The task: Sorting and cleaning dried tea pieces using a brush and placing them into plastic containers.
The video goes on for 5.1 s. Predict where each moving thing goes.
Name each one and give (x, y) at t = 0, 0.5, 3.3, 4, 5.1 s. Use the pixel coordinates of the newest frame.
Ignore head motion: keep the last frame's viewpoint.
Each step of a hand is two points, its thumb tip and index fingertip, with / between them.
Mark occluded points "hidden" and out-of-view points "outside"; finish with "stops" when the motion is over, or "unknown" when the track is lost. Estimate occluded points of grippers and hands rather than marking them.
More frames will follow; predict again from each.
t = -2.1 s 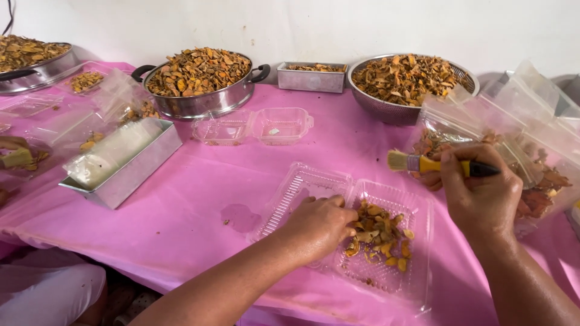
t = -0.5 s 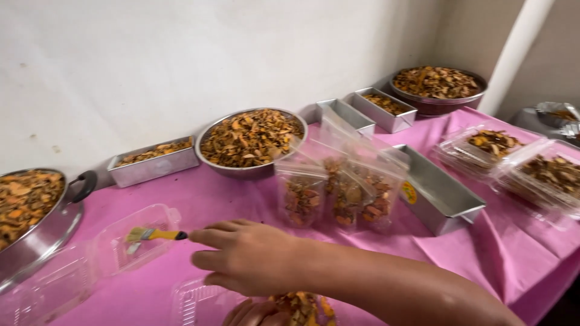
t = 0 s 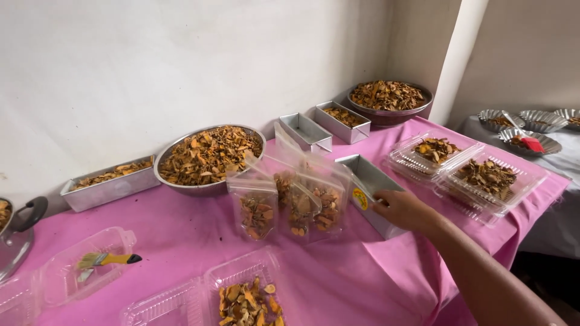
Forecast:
small clear zip bag: hidden (405, 173) (197, 256) (223, 273) (236, 280)
right hand: (370, 205)/(372, 198) (418, 171)/(413, 168) unknown

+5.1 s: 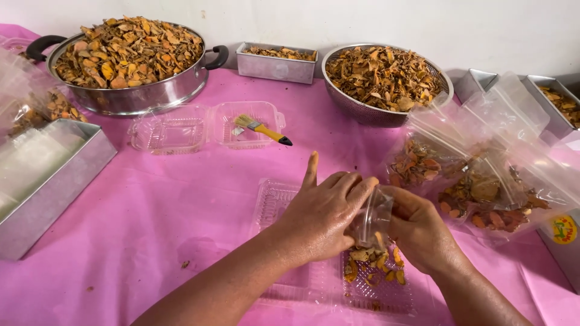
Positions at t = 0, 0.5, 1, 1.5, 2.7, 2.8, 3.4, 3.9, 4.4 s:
small clear zip bag: (372, 217) (375, 220) (366, 212) (357, 204) (369, 211) (369, 214) (373, 209) (364, 184) (349, 191)
pinch of dried tea pieces: hidden hidden hidden (369, 234) (379, 202) (374, 211) hidden hidden hidden
pinch of dried tea pieces: hidden hidden hidden hidden hidden hidden hidden (364, 236) (374, 203)
left hand: (358, 244)/(372, 178) (357, 249)/(378, 181) (349, 220)/(365, 175) (333, 207)/(352, 170) (352, 230)/(367, 174) (355, 230)/(366, 176) (370, 238)/(372, 171) (365, 221)/(361, 147) (340, 221)/(348, 160)
right hand: (371, 219)/(360, 198) (373, 209)/(367, 196) (393, 213)/(383, 197) (376, 244)/(358, 225) (387, 219)/(389, 197) (384, 224)/(380, 205) (393, 213)/(392, 201) (358, 247)/(351, 218) (381, 221)/(375, 208)

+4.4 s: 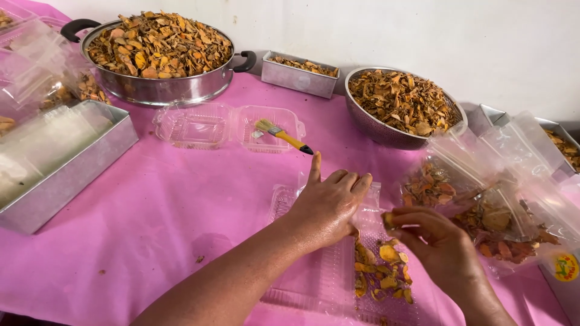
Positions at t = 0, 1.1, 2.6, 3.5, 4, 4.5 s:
small clear zip bag: (366, 206) (385, 220) (373, 217) (384, 226) (376, 187) (384, 206)
pinch of dried tea pieces: hidden hidden (398, 223) (386, 227) hidden hidden
left hand: (353, 234)/(369, 175) (373, 251)/(389, 190) (355, 241)/(376, 182) (375, 260)/(386, 197) (399, 201)/(391, 148) (378, 242)/(395, 176)
right hand: (394, 239)/(389, 226) (378, 256)/(366, 235) (407, 234)/(407, 218) (400, 236)/(401, 214) (399, 239)/(394, 219) (387, 246)/(384, 236)

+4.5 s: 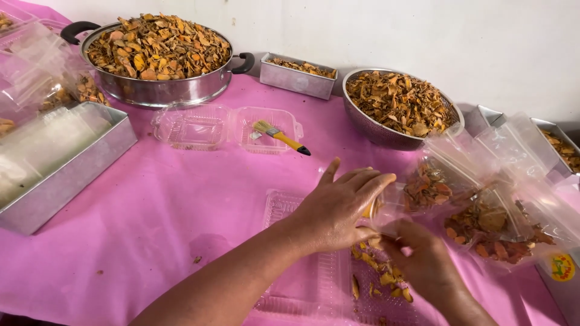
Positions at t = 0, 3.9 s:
right hand: (385, 247)/(382, 237) (537, 192)/(512, 189)

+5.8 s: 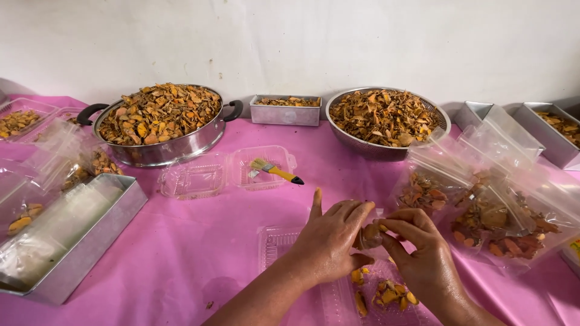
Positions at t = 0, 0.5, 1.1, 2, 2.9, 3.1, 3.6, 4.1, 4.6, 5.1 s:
small clear zip bag: (372, 230) (370, 227) (378, 241) (363, 229) (358, 227) (359, 229) (375, 242) (379, 237) (378, 242) (348, 217)
pinch of dried tea pieces: (391, 293) (391, 293) (391, 293) (391, 293) (377, 282) (375, 261) (382, 247) hidden hidden hidden
left hand: (373, 263)/(370, 204) (381, 260)/(371, 198) (386, 273)/(383, 215) (363, 256)/(365, 193) (350, 250)/(354, 188) (355, 252)/(357, 192) (375, 279)/(375, 208) (389, 275)/(380, 197) (389, 277)/(387, 204) (349, 243)/(346, 178)
right hand: (380, 239)/(376, 223) (383, 249)/(372, 227) (384, 270)/(368, 254) (403, 237)/(392, 224) (383, 287)/(373, 286) (381, 270)/(371, 265) (394, 256)/(384, 253) (400, 253)/(396, 236) (383, 274)/(371, 255) (364, 286)/(346, 264)

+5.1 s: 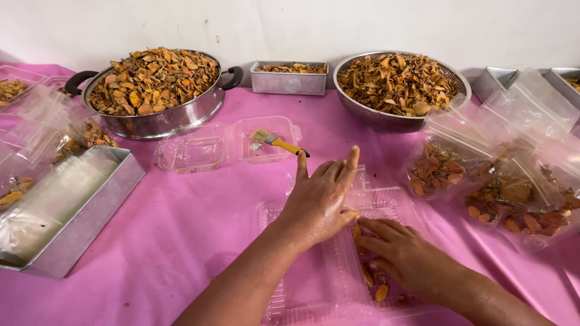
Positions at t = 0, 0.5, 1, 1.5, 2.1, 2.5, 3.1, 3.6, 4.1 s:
small clear zip bag: (356, 190) (361, 198) (384, 213) (389, 218) (362, 201) (365, 205) (370, 211) (386, 220) (383, 219)
pinch of dried tea pieces: hidden (372, 226) (394, 212) hidden hidden hidden hidden hidden hidden
left hand: (356, 217)/(356, 148) (357, 222)/(360, 153) (387, 251)/(383, 163) (397, 258)/(391, 165) (356, 228)/(368, 154) (357, 228)/(373, 157) (362, 235)/(381, 163) (392, 258)/(390, 163) (387, 252)/(388, 164)
right hand: (370, 260)/(352, 238) (383, 240)/(373, 231) (403, 219)/(399, 209) (395, 256)/(378, 226) (390, 251)/(388, 235) (395, 248)/(389, 243) (398, 233)/(397, 235) (410, 216)/(398, 212) (383, 256)/(367, 230)

